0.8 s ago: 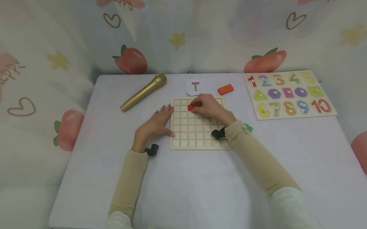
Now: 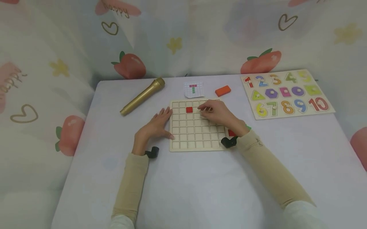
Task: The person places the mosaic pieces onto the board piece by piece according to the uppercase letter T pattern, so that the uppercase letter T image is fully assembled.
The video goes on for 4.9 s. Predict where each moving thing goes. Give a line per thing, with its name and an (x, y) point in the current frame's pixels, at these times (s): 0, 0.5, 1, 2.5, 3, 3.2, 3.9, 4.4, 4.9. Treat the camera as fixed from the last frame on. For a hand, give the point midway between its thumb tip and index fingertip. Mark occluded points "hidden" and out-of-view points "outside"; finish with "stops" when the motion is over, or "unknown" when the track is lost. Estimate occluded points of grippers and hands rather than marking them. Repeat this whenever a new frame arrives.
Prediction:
red square tile: (234, 126) (234, 126) (234, 126) (224, 117) (213, 113) (209, 112) (199, 109) stops
right hand: (207, 111) (224, 119) (237, 127) (230, 118) (219, 115) (214, 113) (204, 110) (201, 110) (205, 109)

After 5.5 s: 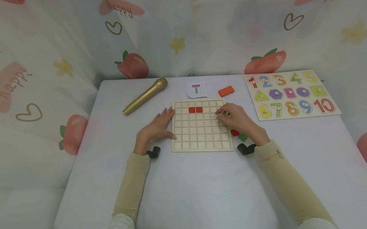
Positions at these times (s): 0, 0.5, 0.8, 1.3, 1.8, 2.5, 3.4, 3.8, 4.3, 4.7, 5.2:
red square tile: (235, 133) (235, 133) (234, 132) (234, 132) (235, 129) (223, 116) (207, 108) stops
right hand: (223, 116) (234, 125) (241, 131) (241, 132) (241, 130) (229, 117) (213, 109) (213, 110) (213, 109) (220, 113) (231, 123)

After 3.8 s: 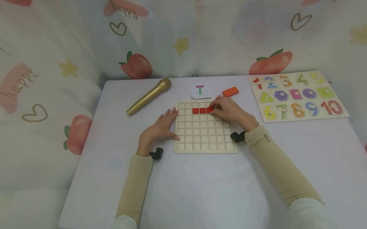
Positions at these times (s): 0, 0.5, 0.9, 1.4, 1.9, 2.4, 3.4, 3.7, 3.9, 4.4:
green square tile: (247, 140) (247, 140) (247, 140) (247, 140) (247, 140) (248, 139) (244, 136) (242, 134) (238, 131) (224, 123)
right hand: (216, 111) (217, 111) (224, 115) (235, 124) (246, 134) (254, 141) (251, 138) (248, 135) (245, 132) (230, 124)

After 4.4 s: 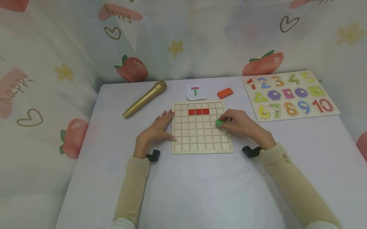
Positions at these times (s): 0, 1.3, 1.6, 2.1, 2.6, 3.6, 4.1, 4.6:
green square tile: (219, 123) (199, 118) stops
right hand: (226, 124) (206, 118) (205, 119) (209, 118) (223, 117) (252, 117) (254, 124) (253, 123)

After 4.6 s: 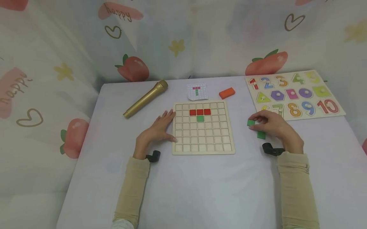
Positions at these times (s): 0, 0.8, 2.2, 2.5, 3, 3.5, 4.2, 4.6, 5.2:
green square tile: (251, 123) (249, 123) (234, 121) (224, 120) (210, 122) (203, 125) stops
right hand: (255, 124) (254, 123) (241, 121) (231, 121) (217, 123) (210, 125) (209, 126) (223, 127) (247, 133)

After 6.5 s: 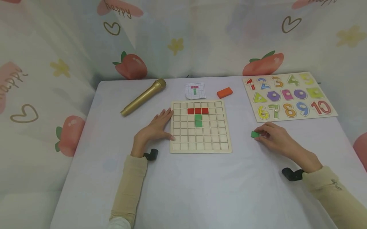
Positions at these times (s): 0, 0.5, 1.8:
green square tile: (255, 134) (246, 130) (212, 128)
right hand: (261, 136) (253, 132) (218, 130)

